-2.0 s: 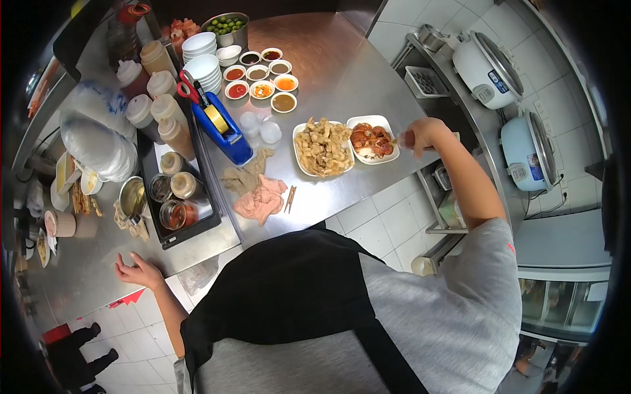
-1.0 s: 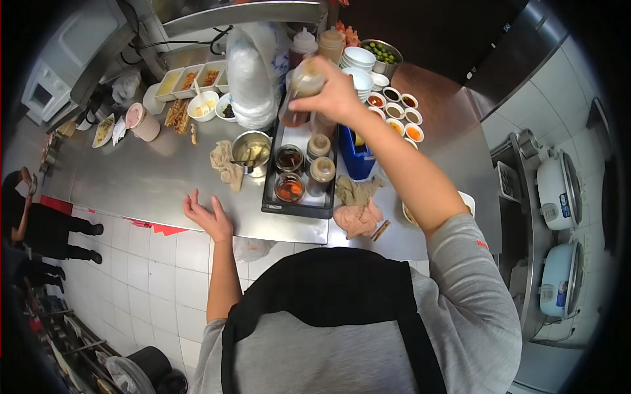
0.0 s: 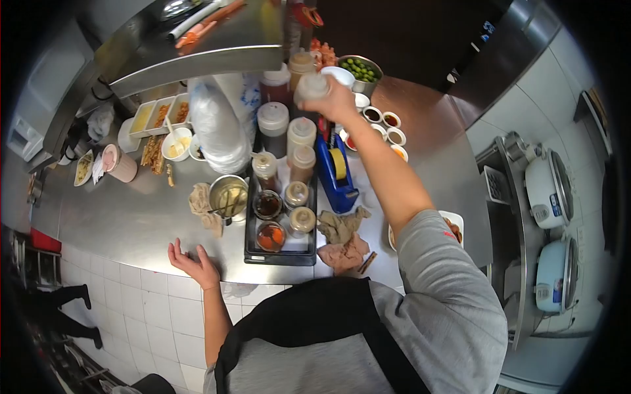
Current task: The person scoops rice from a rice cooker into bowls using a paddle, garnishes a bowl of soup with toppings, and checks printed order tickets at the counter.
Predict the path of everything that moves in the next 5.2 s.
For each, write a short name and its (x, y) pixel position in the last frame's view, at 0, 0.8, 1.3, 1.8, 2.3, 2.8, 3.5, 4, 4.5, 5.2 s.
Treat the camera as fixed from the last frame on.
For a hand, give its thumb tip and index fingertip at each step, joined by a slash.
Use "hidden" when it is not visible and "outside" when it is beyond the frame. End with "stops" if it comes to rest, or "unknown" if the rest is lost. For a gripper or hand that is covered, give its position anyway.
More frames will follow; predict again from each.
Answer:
squeeze bottle of dark sauce: (311, 96) (479, 255) (471, 242) (472, 254) (468, 202) (311, 85) (304, 109) (304, 109) (304, 109) hidden
small white bowl: (336, 104) (336, 104) (336, 104) (336, 104) (336, 104) (336, 104) (336, 104) (336, 104) (334, 104) (469, 195)
left hand: (198, 246)/(177, 240) (198, 244)/(179, 239) (199, 243)/(179, 237) (198, 242)/(179, 238) (197, 245)/(178, 240) (198, 247)/(178, 240) (196, 254)/(176, 247) (357, 276)/(347, 261) (352, 330)/(329, 329) (492, 250)/(453, 205)
right hand: (303, 106)/(317, 77) (471, 270)/(483, 248) (469, 262)/(477, 238) (469, 274)/(478, 249) (467, 201)/(476, 179) (295, 95)/(318, 64) (485, 159)/(485, 162) (359, 110)/(356, 112) (337, 109)/(334, 105) (473, 181)/(468, 167)

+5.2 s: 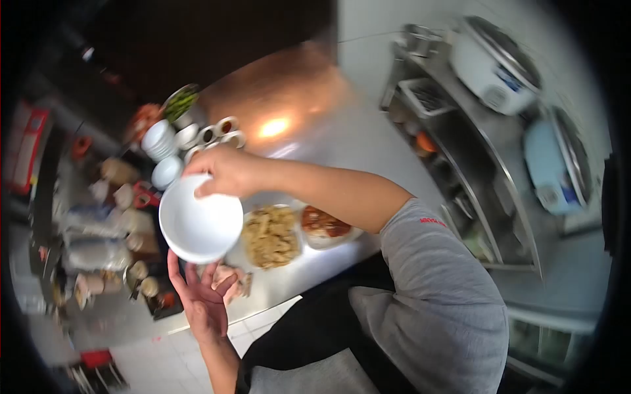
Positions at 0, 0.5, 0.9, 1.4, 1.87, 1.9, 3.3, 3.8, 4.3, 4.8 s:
small white bowl: (201, 218) (469, 181) (508, 143) (516, 128) (523, 122) (524, 121) (380, 62) (412, 36) (422, 34) (466, 14)
steel lid of the white rice cooker: (503, 52) (503, 52) (503, 52) (503, 52) (558, 71) (565, 79) (570, 97) stops
translucent white rice paddle: hidden hidden hidden hidden hidden hidden hidden (478, 8) (481, 27) (492, 45)
left hand: (200, 300)/(174, 250) (447, 190)/(441, 170) (500, 140)/(497, 134) (507, 119)/(507, 117) (515, 113)/(516, 111) (515, 113)/(517, 110) (364, 58)/(368, 58) (398, 31)/(399, 28) (408, 28)/(411, 28) (450, 3)/(455, 9)
right hand: (201, 196)/(189, 183) (489, 166)/(485, 156) (565, 114)/(564, 112) (513, 42)/(516, 34) unknown

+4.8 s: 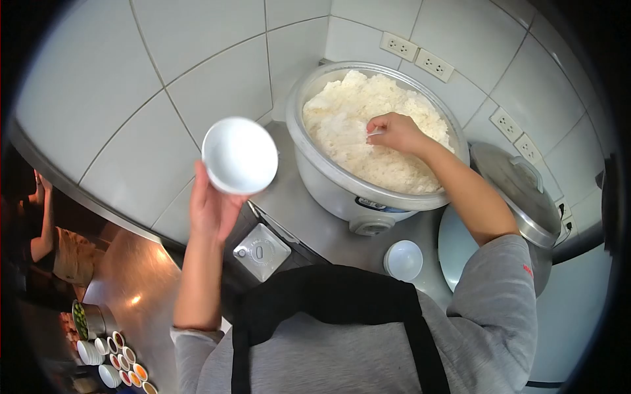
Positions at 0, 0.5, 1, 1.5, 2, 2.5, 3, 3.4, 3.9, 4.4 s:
small white bowl: (240, 156) (378, 81) (366, 71) (353, 82) (294, 71) (229, 85) (329, 78) (359, 80) (349, 65) (358, 70)
translucent white rice paddle: (352, 133) (395, 66) (401, 42) (374, 63) (337, 58) (362, 68) (388, 79) (378, 68) (384, 78) (369, 67)
left hand: (192, 162)/(228, 140) (351, 57)/(370, 66) (327, 50)/(357, 55) (307, 62)/(354, 68) (263, 59)/(272, 62) (209, 76)/(226, 72) (291, 61)/(320, 63) (325, 59)/(350, 64) (313, 49)/(336, 51) (316, 55)/(344, 54)
right hand: (368, 143)/(371, 138) (412, 69)/(411, 62) (428, 57)/(429, 50) (403, 66)/(397, 59) (367, 78)/(359, 66) (352, 133)/(348, 127) (413, 95)/(409, 90) (416, 98)/(398, 79) (429, 102)/(412, 88) (405, 100)/(396, 80)

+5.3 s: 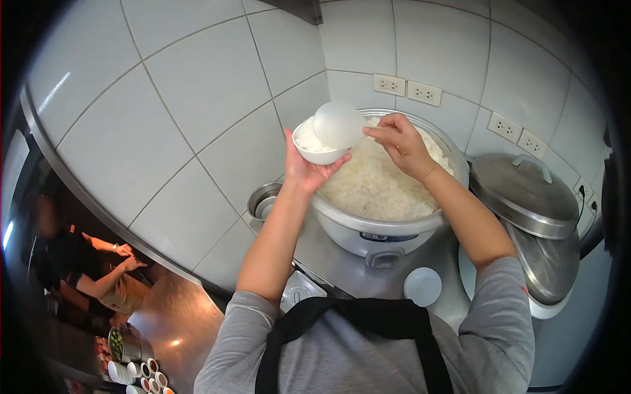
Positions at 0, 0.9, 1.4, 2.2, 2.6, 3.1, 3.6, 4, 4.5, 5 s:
small white bowl: (321, 141) (267, 189) (210, 290) (186, 381) stops
small white bowl: (423, 287) (423, 287) (423, 287) (423, 287) (423, 287) (426, 288) (345, 286) (268, 269) (315, 178) (363, 117)
translucent white rice paddle: (343, 125) (266, 181) (198, 283) (367, 171) (423, 133) (399, 167) (405, 154) (391, 193) (398, 166) (386, 80)
left hand: (285, 130)/(328, 124) (229, 186)/(269, 169) (185, 290)/(204, 270) (195, 366)/(205, 362) (424, 285)/(442, 277) (433, 275)/(436, 272) (329, 272)/(332, 266) (242, 265)/(265, 255) (292, 164)/(303, 160) (329, 109)/(357, 104)
right hand: (382, 141)/(365, 131) (311, 170)/(286, 170) (221, 273)/(205, 276) (390, 115)/(381, 112) (440, 129)/(431, 122) (426, 153)/(417, 153) (421, 142)/(421, 143) (411, 191)/(411, 191) (416, 159)/(414, 161) (410, 83)/(412, 82)

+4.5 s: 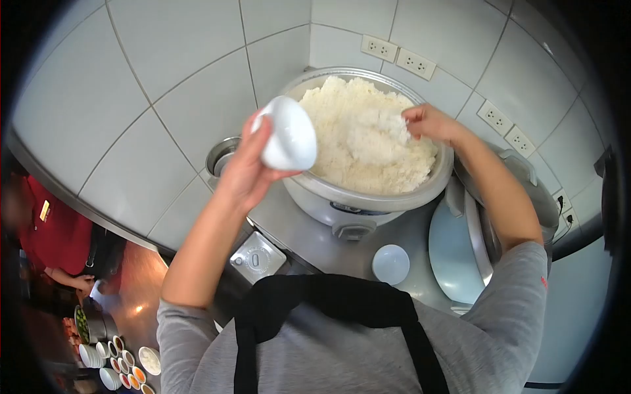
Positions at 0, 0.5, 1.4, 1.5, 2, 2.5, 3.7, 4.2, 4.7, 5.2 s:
small white bowl: (286, 135) (353, 72) (311, 84) (299, 81) (272, 87) (306, 88) (322, 95) (304, 87) (302, 85) (310, 94)
translucent white rice paddle: (382, 133) (388, 37) (363, 66) (375, 97) (338, 160) (337, 69) hidden (330, 92) (316, 65) (325, 87)
left hand: (261, 116)/(274, 112) (314, 56)/(347, 57) (280, 68)/(311, 70) (265, 64)/(296, 66) (234, 74)/(266, 72) (272, 71)/(303, 71) (287, 69)/(322, 76) (275, 71)/(298, 71) (261, 73)/(298, 71) (268, 78)/(317, 81)
right hand: (403, 129)/(401, 131) (416, 46)/(417, 46) (394, 78)/(384, 69) (399, 94)/(392, 90) (364, 157)/(363, 154) (374, 93)/(363, 73) (402, 59)/(377, 50) (348, 110)/(336, 89) (368, 97)/(345, 73) (374, 104)/(349, 94)

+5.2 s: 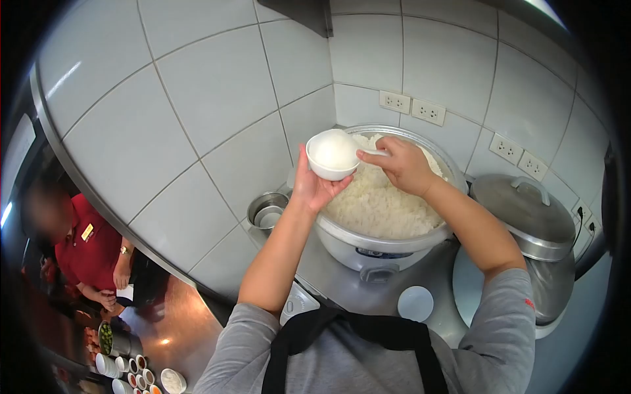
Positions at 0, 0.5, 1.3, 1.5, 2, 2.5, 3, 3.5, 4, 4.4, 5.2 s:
small white bowl: (332, 157) (337, 163) (280, 195) (248, 238) (193, 353) (189, 370) stops
small white bowl: (415, 303) (415, 303) (415, 303) (415, 303) (415, 303) (415, 303) (409, 309) (293, 302) (282, 246) (277, 226) (373, 144)
translucent white rice paddle: (343, 151) (320, 167) (278, 197) (238, 229) (250, 147) (369, 140) (378, 149) (386, 159) (394, 169) (385, 206) (384, 126)
left hand: (299, 145)/(338, 145) (302, 146)/(335, 145) (249, 187)/(285, 178) (217, 232)/(248, 218) (182, 361)/(186, 349) (310, 309)/(314, 307) (394, 314)/(397, 298) (279, 302)/(289, 295) (239, 248)/(274, 232) (237, 221)/(269, 207) (354, 128)/(359, 139)
right hand: (384, 161)/(362, 156) (411, 121)/(397, 118) (329, 191)/(301, 186) (276, 216)/(251, 216) (286, 150)/(275, 141) (394, 128)/(390, 126) (395, 135)/(396, 136) (394, 197)/(398, 193) (407, 164)/(410, 163) (401, 206)/(402, 201) (400, 128)/(401, 124)

